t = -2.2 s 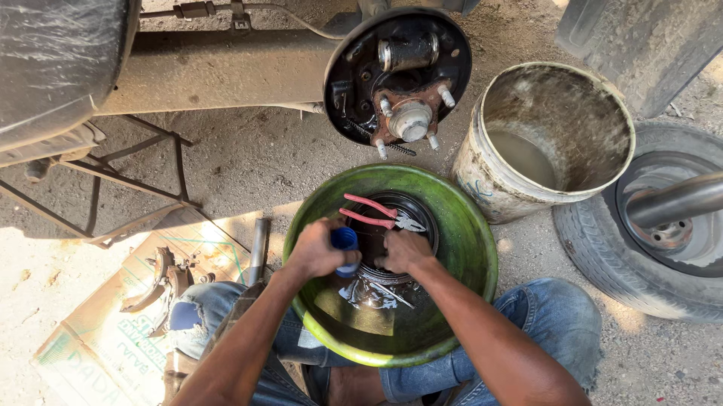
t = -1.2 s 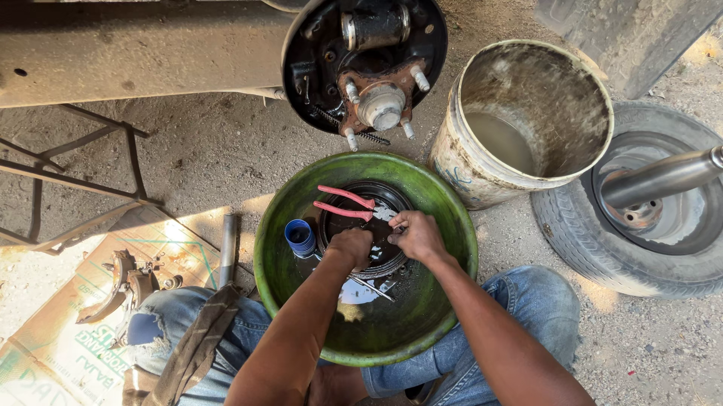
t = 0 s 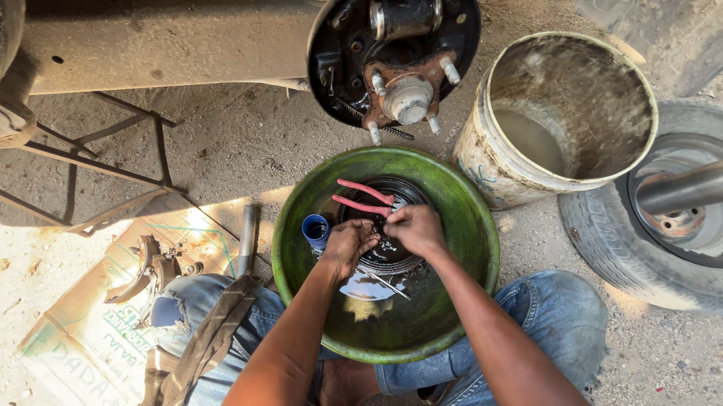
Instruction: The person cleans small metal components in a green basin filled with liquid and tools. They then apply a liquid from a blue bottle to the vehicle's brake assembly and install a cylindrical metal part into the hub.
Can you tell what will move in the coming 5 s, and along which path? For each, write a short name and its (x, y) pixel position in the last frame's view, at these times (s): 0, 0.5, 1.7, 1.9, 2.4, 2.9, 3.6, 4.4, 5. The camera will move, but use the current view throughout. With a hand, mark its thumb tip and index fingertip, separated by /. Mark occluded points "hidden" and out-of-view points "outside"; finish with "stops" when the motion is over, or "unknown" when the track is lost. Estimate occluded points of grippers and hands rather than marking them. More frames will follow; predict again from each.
small metal cylinder: hidden hidden (391, 233) (412, 219) (410, 222) (416, 221) (412, 228) (406, 229) (415, 226)
left hand: (367, 225)/(373, 222) (372, 224)/(378, 222) (371, 227)/(374, 221) (371, 232)/(374, 223) (372, 233)/(370, 222) (371, 241)/(368, 223) (367, 225)/(373, 221) (371, 233)/(373, 226) (372, 232)/(374, 225)
right hand: (387, 229)/(389, 222) (379, 226)/(382, 221) (388, 226)/(380, 223) (400, 216)/(392, 214) (400, 219)/(390, 214) (400, 217)/(392, 214) (410, 224)/(406, 218) (396, 221)/(382, 224) (407, 220)/(393, 215)

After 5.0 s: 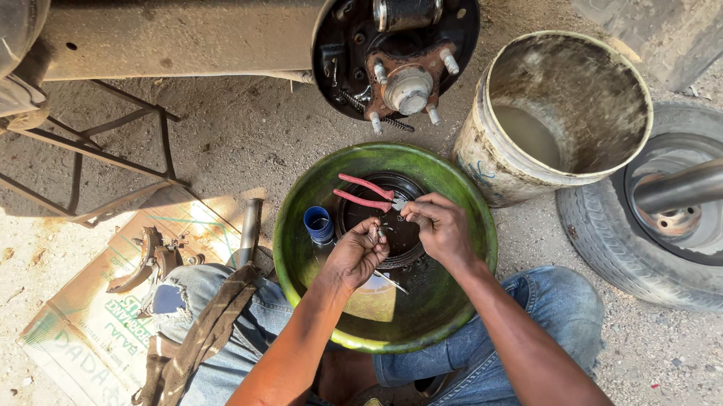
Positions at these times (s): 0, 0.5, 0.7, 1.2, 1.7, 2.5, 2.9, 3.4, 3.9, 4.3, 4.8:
handful of small metal parts: (378, 233) (386, 226) (385, 222) (389, 230) (376, 235) (383, 242) (376, 243) (383, 235) (376, 241) (380, 243) (378, 249)
left hand: (378, 227)/(381, 219) (374, 223)/(381, 219) (374, 225)/(382, 216) (377, 230)/(382, 226) (377, 228)/(382, 224) (377, 233)/(380, 228) (374, 231)/(377, 229) (373, 230)/(377, 229) (370, 232)/(375, 230) (375, 232)/(380, 231) (370, 239)/(378, 238)
right hand: (414, 214)/(400, 210) (406, 220)/(398, 213) (401, 219)/(395, 212) (403, 224)/(392, 219) (405, 230)/(386, 230) (412, 222)/(393, 225) (401, 233)/(387, 230) (404, 224)/(393, 224) (410, 223)/(395, 220) (406, 233)/(389, 230) (411, 230)/(391, 229)

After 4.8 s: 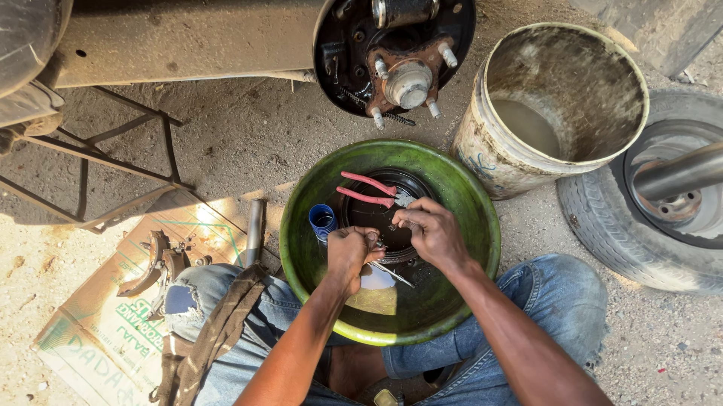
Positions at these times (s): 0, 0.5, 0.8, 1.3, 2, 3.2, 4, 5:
handful of small metal parts: (377, 245) (373, 244) (373, 242) (372, 238) (370, 234) (346, 258) (342, 267) (344, 269)
small metal cylinder: (411, 226) (412, 223) (422, 219) (413, 222) (405, 235) hidden (394, 245) (394, 245)
left hand: (369, 235)/(377, 235) (368, 232)/(375, 232) (374, 226)/(376, 225) (385, 249)/(385, 236) (363, 218)/(376, 222) (344, 229)/(359, 244) (347, 233)/(338, 254) (348, 238)/(340, 257)
right hand: (409, 225)/(390, 225) (413, 224)/(399, 224) (418, 217)/(413, 211) (417, 224)/(408, 218) (403, 234)/(400, 230) (390, 228)/(387, 223) (394, 269)/(437, 240) (406, 262)/(420, 248)

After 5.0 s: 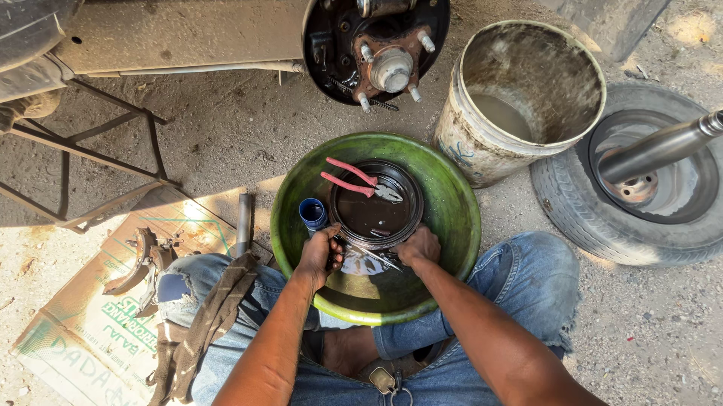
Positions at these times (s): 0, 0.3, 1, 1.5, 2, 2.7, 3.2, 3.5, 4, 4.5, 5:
green-handled screwdriver: (376, 257) (376, 257) (376, 257) (376, 257) (376, 257) (376, 257) (376, 257) (361, 251) (361, 252) (432, 203) (430, 206)
left hand: (335, 226)/(328, 243) (332, 226)/(327, 244) (345, 234)/(342, 250) (335, 224)/(340, 242) (334, 240)/(342, 246) (341, 236)/(342, 244) (337, 233)/(334, 246) (336, 231)/(330, 244) (335, 215)/(316, 238) (333, 214)/(312, 232) (332, 228)/(336, 237)
right hand: (391, 249)/(403, 236) (404, 243)/(406, 247) (398, 280)/(400, 268) (397, 252)/(396, 247) (407, 266)/(397, 254) (401, 245)/(419, 237) (413, 197)/(414, 196) (389, 271)/(386, 271) (383, 265)/(385, 270) (434, 219)/(420, 215) (392, 274)/(389, 275)

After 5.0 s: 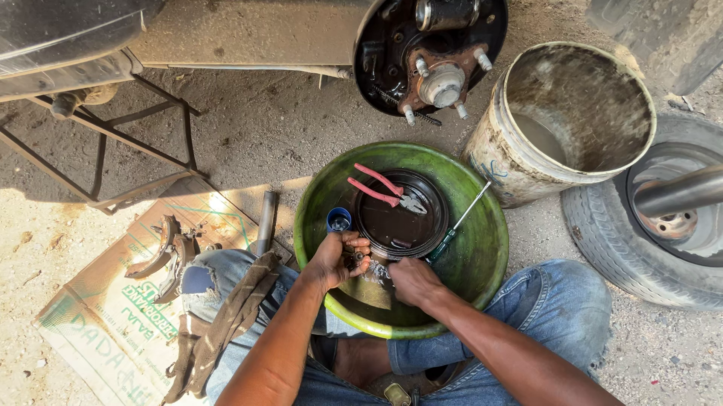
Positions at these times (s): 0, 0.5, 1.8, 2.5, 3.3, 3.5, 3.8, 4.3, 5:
handful of small metal parts: (351, 258) (363, 259) (349, 258) (332, 237) (332, 230) (336, 237) (336, 243) (341, 247) (334, 241)
left hand: (354, 232)/(357, 242) (362, 229)/(378, 243) (357, 229)/(358, 244) (335, 214)/(337, 226) (327, 200)/(336, 218) (331, 200)/(341, 224) (335, 208)/(341, 230) (336, 216)/(345, 236) (331, 215)/(340, 228)
right hand: (410, 285)/(405, 285) (412, 229)/(413, 244) (401, 262)/(407, 258) (358, 281)/(353, 258) (389, 261)/(393, 264) (385, 217)/(391, 212) (373, 207)/(386, 205) (374, 224)/(393, 236) (454, 199)/(449, 173)

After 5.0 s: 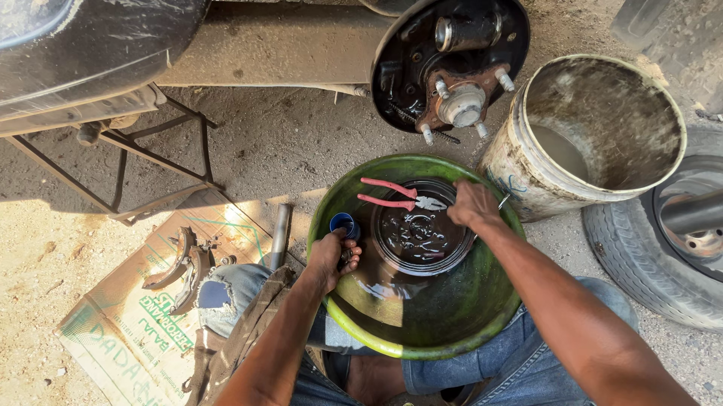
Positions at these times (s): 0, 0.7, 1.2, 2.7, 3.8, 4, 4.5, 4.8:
handful of small metal parts: (345, 256) (345, 250) (344, 250) (336, 241) (403, 226) (412, 224) hidden hidden
left hand: (341, 230)/(351, 243) (336, 216)/(349, 235) (336, 212)/(349, 237) (322, 221)/(340, 225) (417, 211)/(414, 204) (414, 213)/(417, 210) (408, 211)/(413, 212) (412, 209)/(419, 207)
right hand: (466, 212)/(461, 185) (400, 286)/(397, 272) (373, 276)/(367, 264) (368, 245)/(374, 250) (425, 210)/(410, 206) stops

